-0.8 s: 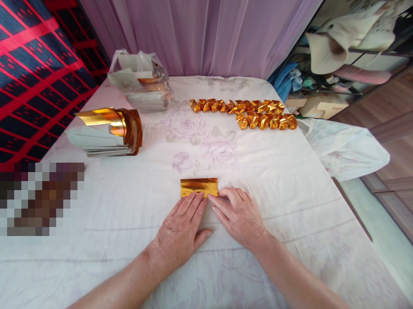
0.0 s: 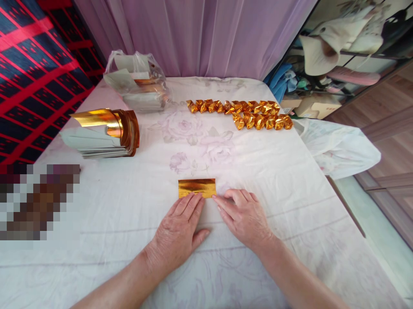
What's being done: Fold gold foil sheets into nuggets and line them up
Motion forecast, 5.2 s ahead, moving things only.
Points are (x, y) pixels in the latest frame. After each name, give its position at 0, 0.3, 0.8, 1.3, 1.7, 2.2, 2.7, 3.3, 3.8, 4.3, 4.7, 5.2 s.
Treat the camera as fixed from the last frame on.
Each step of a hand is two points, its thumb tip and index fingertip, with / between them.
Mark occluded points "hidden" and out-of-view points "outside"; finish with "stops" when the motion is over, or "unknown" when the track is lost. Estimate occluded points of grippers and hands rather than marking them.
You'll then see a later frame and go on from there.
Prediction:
left hand: (207, 228)/(204, 200) (208, 228)/(203, 200) (210, 228)/(206, 198) (203, 224)/(199, 200) (197, 225)/(192, 200) (186, 218)/(183, 201) (185, 210)/(189, 199) (184, 216)/(194, 205) (187, 215)/(191, 202) (182, 218)/(192, 207) stops
right hand: (221, 205)/(212, 196) (227, 200)/(220, 196) (212, 190)/(211, 193) (212, 190)/(211, 193) (212, 190)/(211, 194) (213, 190)/(211, 194) (226, 192)/(221, 192) (206, 197)/(206, 198) (204, 198)/(206, 198) (198, 200)/(206, 197) (201, 198)/(206, 198) (220, 190)/(221, 193)

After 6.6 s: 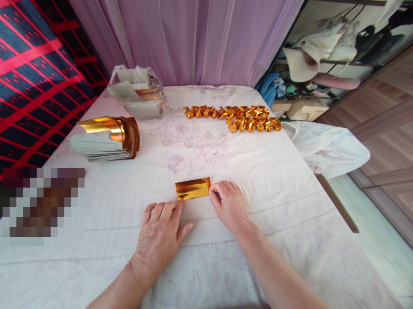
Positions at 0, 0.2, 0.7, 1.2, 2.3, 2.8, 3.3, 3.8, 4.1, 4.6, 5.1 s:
left hand: (189, 219)/(182, 201) (187, 219)/(179, 202) (183, 218)/(177, 203) (191, 216)/(186, 197) (194, 222)/(189, 197) (194, 222)/(188, 198) (194, 220)/(188, 197) (199, 220)/(191, 197) (208, 223)/(200, 197) (182, 212)/(178, 193) (180, 196)/(178, 187)
right hand: (213, 190)/(211, 194) (213, 190)/(211, 194) (213, 190)/(210, 193) (213, 190)/(211, 194) (206, 193)/(208, 197) (210, 194)/(206, 187) (196, 208)/(195, 190) (205, 208)/(208, 188) (204, 207)/(208, 187) (205, 207)/(207, 188) (214, 195)/(216, 180)

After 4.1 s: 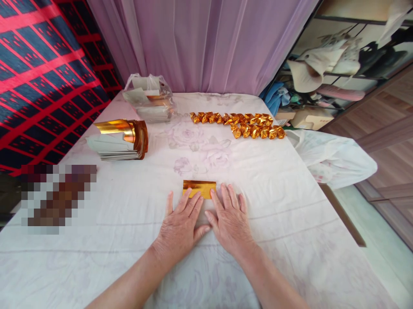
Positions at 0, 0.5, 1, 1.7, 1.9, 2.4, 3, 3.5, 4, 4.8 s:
left hand: (210, 225)/(203, 199) (186, 212)/(182, 194) (184, 197)/(183, 188) (179, 197)/(181, 195) (178, 195)/(178, 192) (179, 194)/(182, 186) (194, 210)/(194, 195) (192, 209)/(195, 195) (189, 204)/(190, 197) (185, 203)/(194, 192)
right hand: (207, 210)/(211, 190) (208, 209)/(211, 191) (217, 198)/(220, 184) (219, 197)/(214, 194) (216, 189)/(214, 190) (214, 186)/(212, 185) (216, 185)/(213, 178) (208, 210)/(206, 196) (214, 201)/(211, 199) (212, 190)/(214, 198)

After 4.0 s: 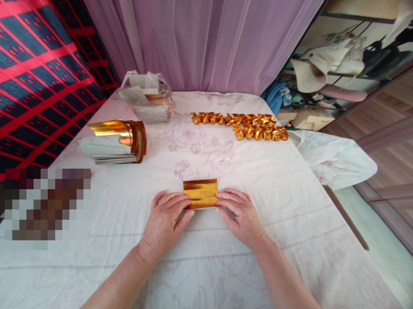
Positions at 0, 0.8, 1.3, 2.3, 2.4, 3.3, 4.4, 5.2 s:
left hand: (191, 211)/(192, 203) (187, 211)/(196, 198) (186, 212)/(195, 197) (212, 238)/(206, 206) (212, 237)/(206, 205) (211, 237)/(206, 203) (213, 231)/(205, 201) (211, 230)/(204, 201)
right hand: (218, 207)/(215, 205) (216, 195)/(217, 203) (214, 191)/(218, 199) (214, 191)/(218, 198) (214, 191)/(218, 198) (214, 191)/(218, 198) (214, 192)/(217, 190) (213, 194)/(216, 194)

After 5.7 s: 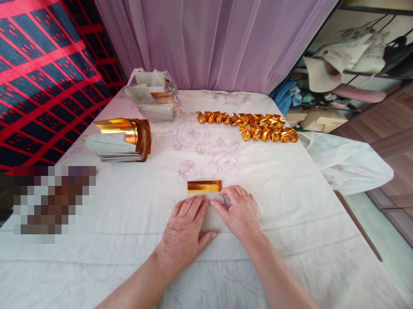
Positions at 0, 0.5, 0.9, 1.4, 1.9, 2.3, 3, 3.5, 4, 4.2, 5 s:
left hand: (216, 231)/(210, 202) (215, 231)/(210, 202) (215, 230)/(213, 204) (208, 229)/(206, 205) (193, 229)/(193, 205) (193, 227)/(193, 205) (192, 224)/(192, 204) (192, 223)/(193, 204) (200, 222)/(199, 203) (194, 223)/(194, 207) (191, 208)/(190, 202)
right hand: (216, 198)/(220, 196) (225, 201)/(220, 200) (220, 199)/(220, 200) (219, 198)/(220, 200) (220, 198)/(220, 200) (218, 198)/(215, 199) (205, 200)/(206, 203) (224, 197)/(224, 201) stops

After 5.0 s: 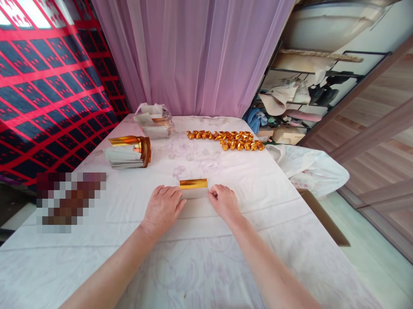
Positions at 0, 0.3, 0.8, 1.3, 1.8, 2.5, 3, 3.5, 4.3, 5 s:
gold foil sheet with white backing: (194, 188) (194, 188) (194, 187) (194, 190) (195, 191) (194, 186) (189, 178) (193, 185) (196, 193) (197, 194)
left hand: (183, 199)/(183, 197) (186, 196)/(186, 189) (186, 197)/(186, 195) (185, 200)/(188, 202) (186, 203)/(191, 202) (198, 204)/(197, 191) (191, 197)/(192, 196) (183, 192)/(186, 192) (179, 193)/(176, 180) (199, 217)/(198, 198)
right hand: (210, 194)/(210, 197) (212, 188)/(209, 189) (213, 185)/(209, 187) (213, 188)/(206, 186) (211, 190)/(208, 191) (207, 186)/(204, 188) (196, 198)/(191, 195) (217, 181)/(214, 176) (211, 189)/(211, 191) (211, 187)/(209, 190)

